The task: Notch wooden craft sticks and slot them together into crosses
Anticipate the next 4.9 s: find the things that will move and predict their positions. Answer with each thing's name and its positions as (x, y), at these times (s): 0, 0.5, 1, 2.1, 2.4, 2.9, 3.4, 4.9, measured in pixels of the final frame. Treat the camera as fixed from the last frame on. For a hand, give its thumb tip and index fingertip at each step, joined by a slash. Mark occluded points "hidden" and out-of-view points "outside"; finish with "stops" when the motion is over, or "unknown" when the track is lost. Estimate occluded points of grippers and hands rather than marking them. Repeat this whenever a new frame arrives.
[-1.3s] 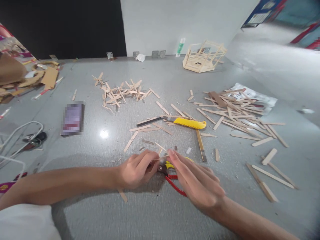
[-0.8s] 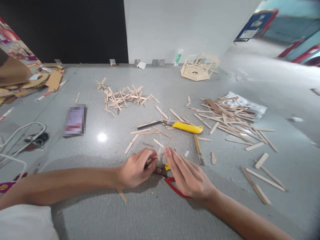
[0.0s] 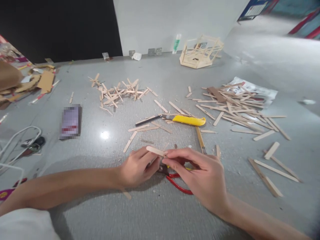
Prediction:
notched wooden craft stick: (158, 152) (157, 152) (160, 158) (161, 159) (161, 158) (162, 158) (161, 156) (155, 145)
left hand: (157, 158)/(162, 161) (158, 157)/(159, 144) (158, 162)/(160, 162) (158, 164)/(163, 164) (159, 162)/(164, 164) (157, 160)/(161, 165) (159, 160)/(160, 156) (154, 153)/(160, 153)
right hand: (166, 157)/(168, 160) (167, 158)/(167, 160) (167, 160)/(162, 161) (171, 159)/(166, 167) (171, 159)/(166, 167) (169, 159)/(164, 168) (164, 158)/(164, 164) (165, 153)/(163, 155)

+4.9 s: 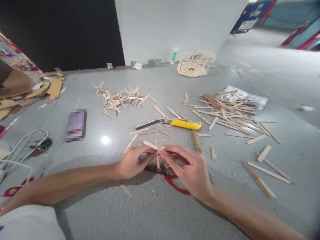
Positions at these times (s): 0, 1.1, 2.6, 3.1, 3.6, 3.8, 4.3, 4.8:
wooden craft stick cross: (158, 154) (157, 153) (154, 148) (156, 148) (159, 151) (159, 153) (157, 152) (157, 151)
notched wooden craft stick: (154, 147) (155, 145) (156, 140) (154, 142) (156, 144) (158, 149) (169, 146) (169, 141)
left hand: (153, 154)/(159, 155) (155, 154)/(159, 157) (162, 152)/(158, 154) (161, 154)/(161, 153) (155, 153)/(155, 155) (155, 156)/(157, 158) (153, 154)/(155, 157) (153, 153)/(154, 155)
right hand: (163, 154)/(161, 155) (163, 155)/(162, 158) (165, 149)/(163, 149) (158, 154)/(156, 150) (164, 152)/(158, 153) (166, 154)/(160, 157) (170, 151)/(168, 150) (174, 149)/(177, 151)

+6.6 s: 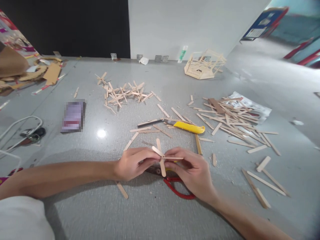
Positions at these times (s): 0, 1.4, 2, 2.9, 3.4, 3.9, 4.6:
notched wooden craft stick: (159, 153) (159, 154) (159, 149) (160, 152) (163, 153) (166, 153) (170, 156)
left hand: (158, 161)/(159, 161) (161, 160)/(163, 142) (157, 154)/(162, 150) (156, 157)/(164, 136) (156, 159)/(167, 141) (154, 158)/(165, 145) (154, 157)/(162, 139)
right hand: (165, 161)/(166, 165) (166, 157)/(163, 156) (162, 155)/(161, 153) (158, 164)/(165, 158) (159, 164)/(163, 156) (161, 167)/(165, 154) (159, 162)/(164, 146)

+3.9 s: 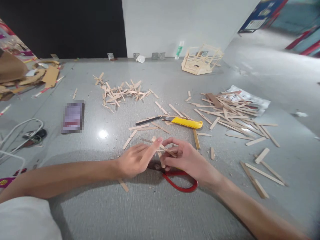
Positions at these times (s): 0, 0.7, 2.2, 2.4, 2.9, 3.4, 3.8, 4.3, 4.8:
wooden craft stick cross: (162, 152) (161, 149) (157, 143) (158, 145) (158, 148) (158, 148) (159, 154) stops
notched wooden craft stick: (163, 148) (168, 151) (169, 140) (167, 133) (165, 136) (168, 136) (157, 146) stops
left hand: (152, 154)/(161, 140) (153, 153)/(159, 136) (150, 144)/(156, 140) (152, 145)/(158, 143) (152, 148)/(160, 145) (151, 147)/(160, 147) (153, 152)/(157, 147) (163, 185)/(163, 154) (164, 182)/(163, 155)
right hand: (159, 162)/(163, 150) (157, 157)/(162, 142) (165, 144)/(165, 141) (175, 135)/(174, 133) (175, 143)/(174, 142) (173, 145)/(175, 147) (164, 153)/(164, 153) stops

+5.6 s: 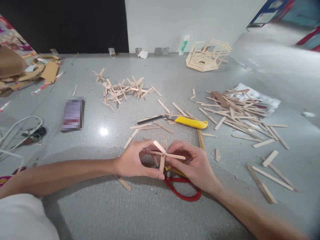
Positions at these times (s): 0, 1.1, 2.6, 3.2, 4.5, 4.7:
notched wooden craft stick: (161, 148) (160, 154) (164, 154) (162, 147) stops
left hand: (165, 182)/(165, 158) (163, 159)/(167, 155) (165, 186)/(168, 154) (165, 181)/(165, 157) (162, 156)/(171, 150) (161, 155)/(168, 143)
right hand: (165, 156)/(168, 157) (167, 160)/(167, 158) (171, 159)/(168, 158) (170, 156)/(168, 155) (169, 152)/(166, 155) (169, 153)/(166, 155)

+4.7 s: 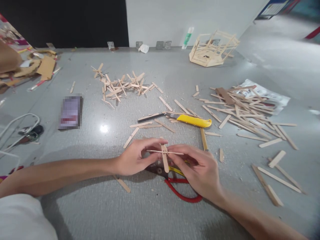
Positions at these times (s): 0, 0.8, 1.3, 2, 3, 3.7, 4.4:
notched wooden craft stick: (165, 149) (169, 153) (168, 151) (164, 148) (165, 146) (163, 156) (160, 154)
left hand: (162, 155)/(170, 143) (163, 148)/(163, 148) (166, 159)/(164, 151) (167, 193)/(164, 155) (168, 183)/(167, 155) (165, 177)/(161, 157) (164, 175)/(167, 135)
right hand: (171, 153)/(167, 156) (168, 153)/(166, 157) (166, 156)/(165, 153) (166, 156)/(166, 152) (167, 158)/(168, 156) (165, 165)/(166, 163) (165, 161)/(164, 160)

